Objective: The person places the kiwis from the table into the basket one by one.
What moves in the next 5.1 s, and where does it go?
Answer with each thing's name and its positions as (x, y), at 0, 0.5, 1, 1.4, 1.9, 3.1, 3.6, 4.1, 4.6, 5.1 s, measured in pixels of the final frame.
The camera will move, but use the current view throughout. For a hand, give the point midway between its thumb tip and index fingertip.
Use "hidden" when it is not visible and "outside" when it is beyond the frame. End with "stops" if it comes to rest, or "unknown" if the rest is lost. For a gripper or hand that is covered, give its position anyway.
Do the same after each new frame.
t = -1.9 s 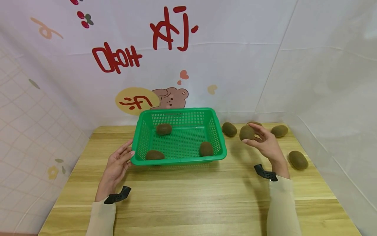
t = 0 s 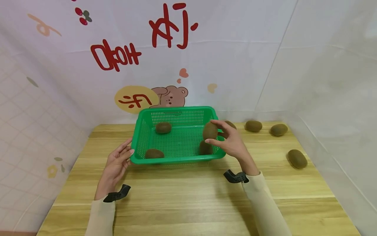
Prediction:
brown kiwi: (210, 132) (203, 136) (198, 138) (156, 141) stops
right hand: (209, 131) (201, 135) (197, 138) (198, 138) (205, 136) (241, 129) (262, 128) (279, 132) (293, 141) (298, 147)

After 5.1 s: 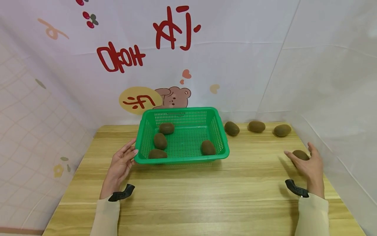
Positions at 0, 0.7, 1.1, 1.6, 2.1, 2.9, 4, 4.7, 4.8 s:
brown kiwi: (301, 157) (301, 157) (300, 156) (295, 153) (286, 149) (267, 145) (248, 141) (240, 136) (239, 135)
right hand: (302, 147) (302, 154) (301, 153) (295, 149) (285, 147) (266, 144) (247, 139) (239, 135) (238, 134)

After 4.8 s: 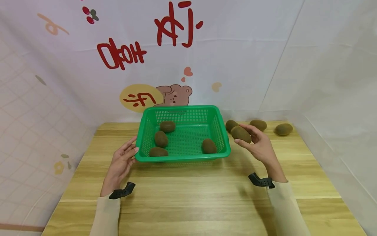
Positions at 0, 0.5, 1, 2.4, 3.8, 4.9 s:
brown kiwi: (241, 134) (235, 130) (227, 125) (213, 119) (205, 124) (205, 124)
right hand: (239, 133) (233, 128) (223, 124) (209, 119) (223, 119) (236, 122)

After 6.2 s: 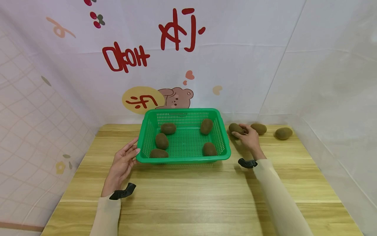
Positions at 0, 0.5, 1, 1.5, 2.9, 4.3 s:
brown kiwi: (236, 130) (237, 125) (235, 123) (232, 120) (208, 132) (178, 132)
right hand: (238, 128) (238, 125) (237, 122) (233, 119) (213, 124) (227, 122)

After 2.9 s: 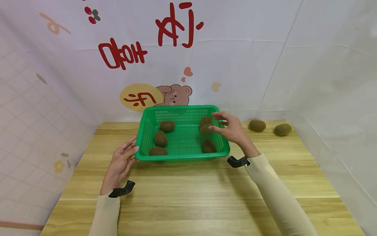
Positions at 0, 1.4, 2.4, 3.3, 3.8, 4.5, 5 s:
brown kiwi: (207, 130) (177, 130) stops
right hand: (212, 121) (226, 119) (246, 118) (258, 120) stops

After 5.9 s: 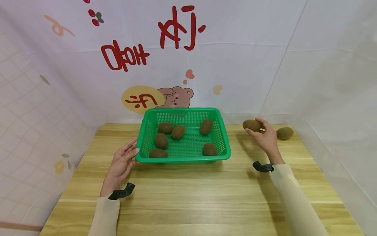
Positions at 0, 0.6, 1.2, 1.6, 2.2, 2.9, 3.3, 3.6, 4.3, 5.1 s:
brown kiwi: (252, 126) (245, 124) (236, 123) (226, 123) (215, 123) (206, 138) stops
right hand: (254, 124) (246, 123) (237, 122) (226, 122) (215, 122) (218, 124) (225, 123) (232, 122) (248, 120) (266, 122)

